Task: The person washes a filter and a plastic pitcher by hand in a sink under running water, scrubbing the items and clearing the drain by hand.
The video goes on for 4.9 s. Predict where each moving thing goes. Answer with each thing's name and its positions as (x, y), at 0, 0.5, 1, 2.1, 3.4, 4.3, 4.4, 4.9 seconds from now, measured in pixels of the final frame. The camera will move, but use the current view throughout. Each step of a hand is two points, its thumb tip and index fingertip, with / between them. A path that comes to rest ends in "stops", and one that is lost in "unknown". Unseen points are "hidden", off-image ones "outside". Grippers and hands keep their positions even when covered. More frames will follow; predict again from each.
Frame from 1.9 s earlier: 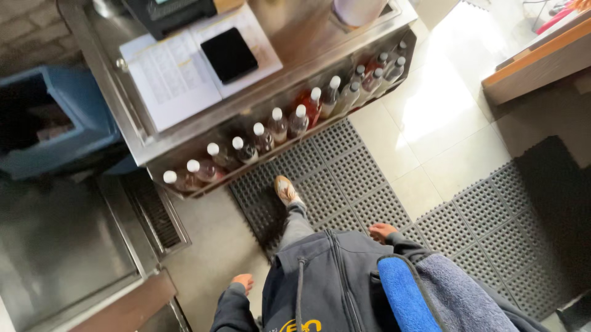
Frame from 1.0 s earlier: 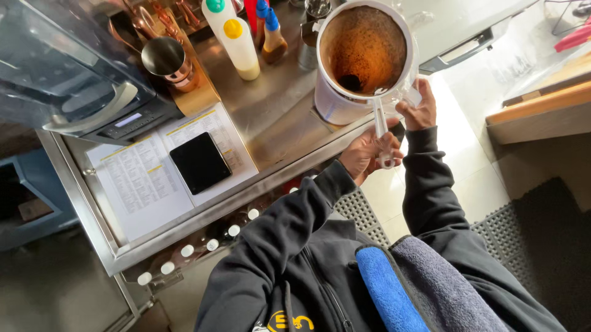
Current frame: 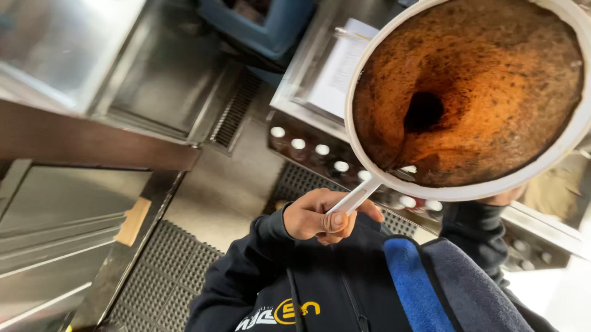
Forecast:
brown-stained cloth filter with white rim and handle: (466, 92) (500, 115) outside outside outside (434, 45) (427, 48) (442, 55)
translucent plastic measuring pitcher: (436, 164) (438, 187) (399, 106) outside (271, 19) stops
crumpled clear plastic wrap: (489, 176) (502, 192) (440, 72) outside (289, 2) stops
left hand: (338, 216)/(376, 216) outside/(510, 294) (332, 37)/(362, 59) outside outside (413, 46)/(412, 57) (411, 42)/(409, 53) (418, 33)/(418, 45)
right hand: (503, 162)/(517, 135) (523, 211)/(529, 190) (433, 72)/(439, 64) outside outside (427, 44)/(434, 31) (422, 51)/(427, 42) (409, 75)/(408, 72)

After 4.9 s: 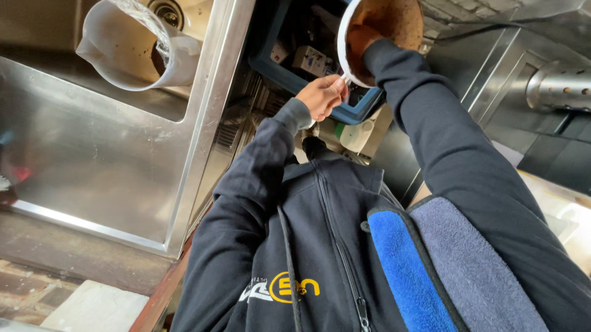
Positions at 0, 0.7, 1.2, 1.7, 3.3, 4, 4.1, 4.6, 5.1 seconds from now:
brown-stained cloth filter with white rim and handle: (380, 37) (382, 42) (377, 54) (343, 37) outside outside stops
left hand: (342, 81)/(344, 99) (347, 93)/(346, 110) (343, 102)/(347, 114) (320, 89)/(324, 92) (54, 2)/(77, 23) outside outside outside outside
right hand: (346, 54)/(344, 45) (355, 61)/(354, 57) (354, 68)/(352, 65) (380, 54)/(364, 49) unknown

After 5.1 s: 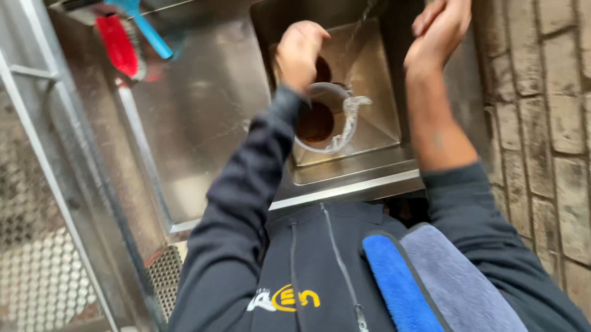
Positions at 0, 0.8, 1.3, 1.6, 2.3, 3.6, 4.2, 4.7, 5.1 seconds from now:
translucent plastic measuring pitcher: (323, 118) (323, 118) (318, 117) (322, 116) (366, 57) (349, 84) (406, 118) (462, 215) (449, 269)
crumpled clear plastic wrap: (351, 115) (351, 115) (347, 115) (352, 112) (402, 54) (387, 80) (460, 130) (518, 265) (500, 325)
left hand: (309, 46)/(316, 46) outside/(203, 1) (292, 103)/(282, 97) (295, 113)/(290, 106) (304, 77)/(307, 77) unknown

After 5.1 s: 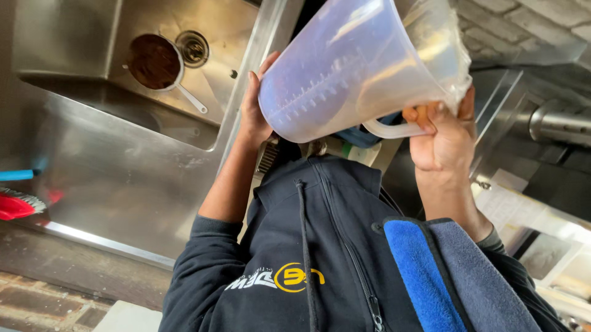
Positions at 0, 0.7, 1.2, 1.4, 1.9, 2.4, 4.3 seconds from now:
translucent plastic measuring pitcher: (360, 69) (337, 104) (341, 95) (340, 84) (358, 82) (346, 92) (114, 1)
crumpled clear plastic wrap: (456, 60) (394, 99) hidden hidden hidden hidden outside
left hand: (250, 72)/(278, 56) (264, 114)/(268, 102) (315, 83)/(309, 70) (335, 71)/(329, 53) (335, 64)/(329, 44) (300, 94)/(295, 69) unknown
right hand: (438, 105)/(450, 84) (393, 104)/(388, 108) (372, 106)/(366, 108) (374, 109)/(367, 109) (383, 102)/(376, 102) (392, 99)/(382, 103) (167, 9)/outside

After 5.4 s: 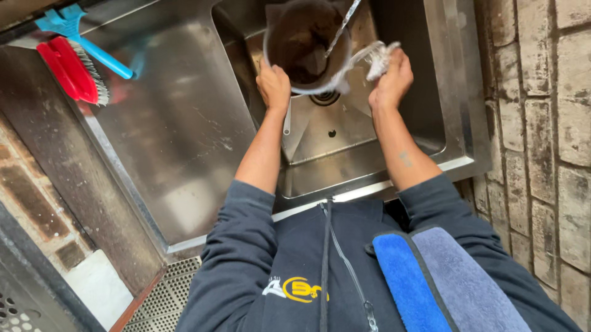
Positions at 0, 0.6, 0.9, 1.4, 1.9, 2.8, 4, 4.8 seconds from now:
translucent plastic measuring pitcher: (307, 48) (304, 58) (307, 82) (307, 67) (311, 72) (311, 79) (315, 70) (338, 81)
crumpled clear plastic wrap: (375, 59) (381, 84) (382, 110) (409, 239) hidden hidden hidden hidden
left hand: (275, 64)/(267, 51) (269, 68)/(262, 59) (271, 84)/(263, 76) (273, 60)/(266, 48) (275, 80)/(263, 59) (288, 105)/(276, 92) (284, 93)/(271, 71) (298, 95)/(301, 59)
right hand: (395, 46)/(388, 44) (401, 82)/(417, 81) (416, 92)/(416, 89) (413, 217)/(416, 212) (439, 185)/(446, 178) (300, 30)/(312, 29) (331, 36)/(336, 27) (311, 14)/(309, 26)

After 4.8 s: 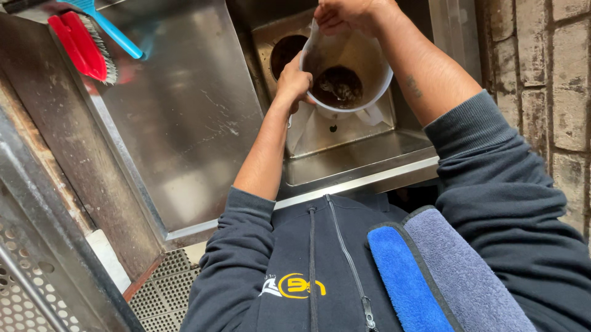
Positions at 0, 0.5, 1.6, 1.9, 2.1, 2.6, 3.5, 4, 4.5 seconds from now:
translucent plastic measuring pitcher: (346, 70) (354, 63) (340, 41) (336, 41) (340, 55) (344, 64) (361, 44) (348, 58) (350, 79)
left hand: (307, 82)/(311, 48) (313, 70)/(318, 30) (302, 51)/(297, 28) (288, 70)/(288, 65) (289, 79)/(286, 72) (299, 38)/(299, 20) (301, 117)/(281, 109) (299, 112)/(290, 105) (302, 100)/(291, 94)
right hand: (322, 6)/(319, 18) (327, 3)/(323, 18) (368, 55)/(370, 62) (356, 60)/(362, 62) (388, 45)/(382, 60) (391, 81)/(385, 89) (385, 65)/(379, 82) (367, 89)/(359, 99) (368, 112)/(361, 114)

